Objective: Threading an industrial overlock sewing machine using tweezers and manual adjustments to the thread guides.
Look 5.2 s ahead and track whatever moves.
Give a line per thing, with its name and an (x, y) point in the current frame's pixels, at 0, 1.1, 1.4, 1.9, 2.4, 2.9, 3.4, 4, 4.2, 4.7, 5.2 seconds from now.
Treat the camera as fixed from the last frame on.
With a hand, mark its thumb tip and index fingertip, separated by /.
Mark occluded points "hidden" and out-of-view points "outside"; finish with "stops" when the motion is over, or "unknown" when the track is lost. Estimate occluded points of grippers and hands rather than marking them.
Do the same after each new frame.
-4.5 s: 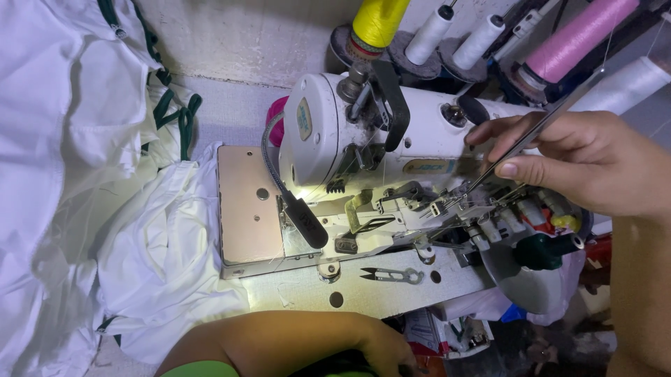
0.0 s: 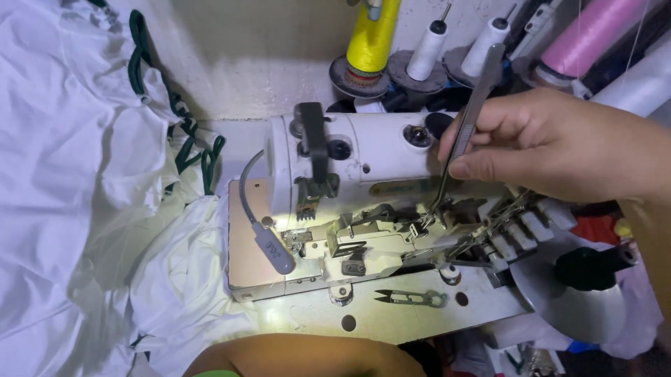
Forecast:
metal tweezers: (468, 126) (475, 115) (627, 150) (627, 228) (604, 300) (532, 261) (505, 255) (519, 239) (490, 185) (423, 173) (384, 192)
white sewing thread: hidden hidden (461, 244) (475, 262) (454, 293) (393, 290) (378, 261) (410, 262) hidden hidden hidden
right hand: (459, 169)/(435, 167) (451, 169)/(432, 154) (550, 202)/(527, 191) (598, 267)/(564, 276) (571, 317)/(539, 301) (480, 286)/(460, 275) (465, 264)/(448, 257) (477, 254)/(458, 251) (460, 216)/(431, 213) (417, 208)/(403, 219) (395, 224)/(407, 233)

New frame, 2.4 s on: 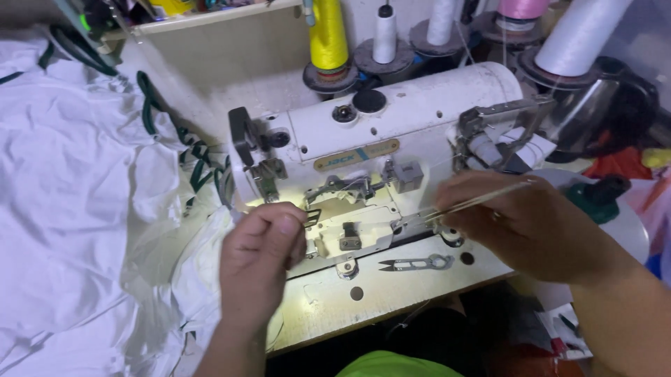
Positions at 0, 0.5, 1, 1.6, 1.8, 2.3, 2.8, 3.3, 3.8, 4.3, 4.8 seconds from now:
metal tweezers: (477, 200) (395, 178) (369, 176) (382, 163) (370, 130) (328, 135) (310, 157) (301, 168) (293, 166) (292, 158) (290, 164)
white sewing thread: (356, 218) (314, 225) (299, 206) (317, 200) hidden hidden hidden hidden hidden hidden hidden
left hand: (290, 219)/(303, 220) (299, 224)/(311, 225) (299, 214)/(310, 211) (312, 229)/(327, 202) (325, 304)/(308, 260) (279, 328)/(266, 310) (277, 314)/(256, 297) (279, 315)/(261, 298) (280, 310)/(262, 294) (280, 310)/(264, 295) (306, 301)/(296, 287)
right hand: (448, 218)/(435, 214) (364, 205)/(352, 202) (344, 190)/(339, 189) (355, 181)/(350, 185) (350, 159)/(341, 164) (323, 161)/(325, 174) (319, 179)/(338, 187) (322, 179)/(336, 195) (352, 168)/(312, 176) (370, 174)/(336, 176) (352, 165)/(309, 166)

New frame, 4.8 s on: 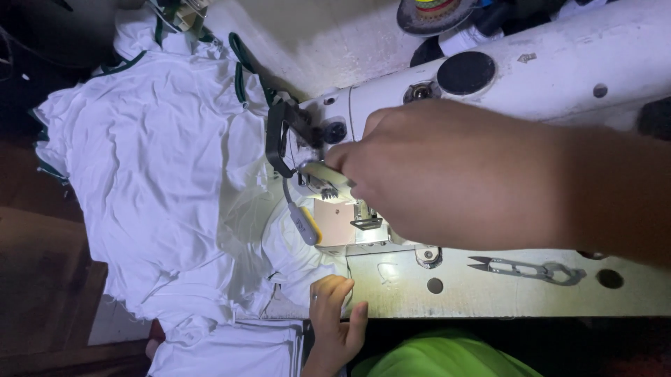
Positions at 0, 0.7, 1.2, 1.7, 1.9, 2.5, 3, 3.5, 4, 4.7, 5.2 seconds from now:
metal tweezers: (329, 178) (324, 181) (320, 185) (321, 181) (318, 183) (334, 176) (345, 175) (336, 163) (351, 168) (403, 187) (374, 194)
white sewing thread: hidden hidden hidden hidden hidden hidden hidden hidden hidden (281, 233) (319, 245)
left hand: (360, 303)/(352, 285) (362, 276)/(357, 264) (364, 275)/(359, 262) (365, 275)/(361, 262) (365, 275)/(361, 263) (363, 277)/(358, 265) (360, 278)/(357, 266) (356, 282)/(352, 268) (355, 281)/(352, 268) (319, 271)/(310, 210) (304, 266)/(308, 249)
right hand: (410, 185)/(356, 177) (412, 181)/(372, 196) (406, 189)/(372, 196) (410, 185)/(369, 195) (397, 206)/(363, 194) (408, 180)/(389, 197) (361, 192)/(384, 199) (351, 200)/(391, 193) (358, 198)/(398, 202) (311, 230)/(331, 213) (362, 218)/(377, 212)

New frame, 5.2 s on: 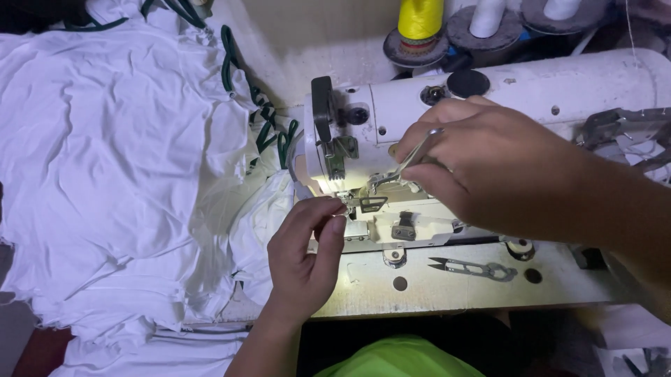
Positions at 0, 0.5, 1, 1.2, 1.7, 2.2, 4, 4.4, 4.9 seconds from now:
metal tweezers: (412, 157) (395, 151) (406, 138) (378, 135) (360, 140) (450, 105) (476, 312) (526, 179) (399, 308)
white sewing thread: (354, 201) (356, 203) (340, 200) hidden hidden hidden hidden hidden (374, 254)
left hand: (337, 220)/(340, 206) (344, 220)/(346, 204) (325, 225)/(325, 212) (324, 265)/(326, 254) (297, 298)/(299, 289) (344, 268)/(345, 251) (370, 283)/(379, 279) (376, 291)/(389, 287) (356, 257)/(367, 253)
right hand: (406, 172)/(405, 177) (383, 164)/(393, 178) (389, 158)/(398, 171) (366, 157)/(394, 177) (357, 166)/(367, 173) (415, 138)/(419, 153) (472, 318)/(465, 281) (532, 202)/(526, 146) (404, 306)/(381, 302)

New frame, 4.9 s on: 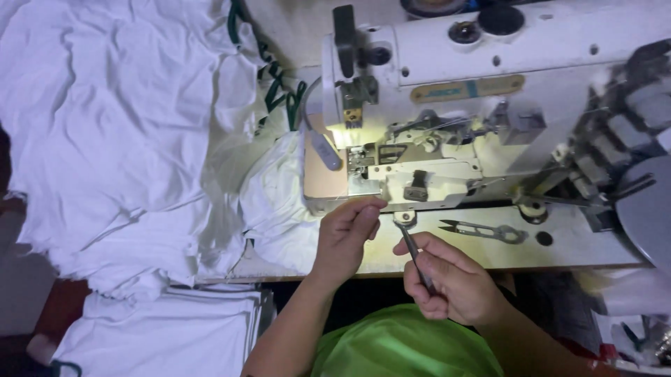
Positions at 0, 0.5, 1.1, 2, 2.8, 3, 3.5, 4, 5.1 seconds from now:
metal tweezers: (416, 260) (412, 251) (421, 224) (391, 98) (388, 93) (386, 92) (385, 96) (391, 98) (402, 157)
white sewing thread: (392, 206) (390, 203) (397, 173) (373, 52) (371, 51) (371, 50) (370, 59) (351, 56) (334, 111)
left hand: (374, 209)/(386, 206) (384, 208)/(397, 200) (394, 216)/(388, 181) (339, 47)/(345, 36) (348, 53)/(352, 41) (347, 55)/(351, 39) (349, 53)/(353, 40) (324, 43)/(327, 48) (299, 119)/(296, 145)
right hand: (422, 257)/(398, 254) (413, 242)/(395, 247) (422, 226)/(406, 226) (396, 120)/(370, 108) (394, 115)/(372, 98) (394, 113)/(372, 101) (391, 117)/(371, 104) (400, 123)/(376, 106) (417, 177)/(398, 143)

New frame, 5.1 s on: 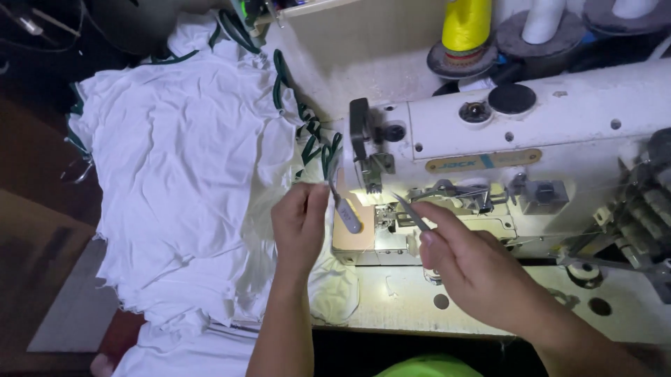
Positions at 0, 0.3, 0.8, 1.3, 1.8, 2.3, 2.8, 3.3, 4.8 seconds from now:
metal tweezers: (418, 221) (408, 209) (397, 202) (392, 197) (394, 198) (396, 188) (414, 209) (429, 221) (437, 265)
white sewing thread: (354, 178) (363, 158) (365, 168) (369, 166) (375, 168) (373, 171) (379, 167) (385, 171) (395, 170)
left hand: (323, 186)/(321, 207) (336, 162)/(321, 200) (348, 168)/(310, 207) (357, 168)/(324, 210) (369, 173)/(337, 216) (359, 187)/(341, 209) (370, 187)/(366, 182) (378, 222)/(383, 222) (374, 214)/(358, 229)
right hand: (432, 243)/(416, 206) (420, 232)/(409, 195) (404, 223)/(391, 190) (397, 218)/(388, 186) (397, 217)/(388, 184) (406, 215)/(401, 190) (426, 237)/(420, 204) (439, 248)/(439, 218) (443, 280)/(437, 263)

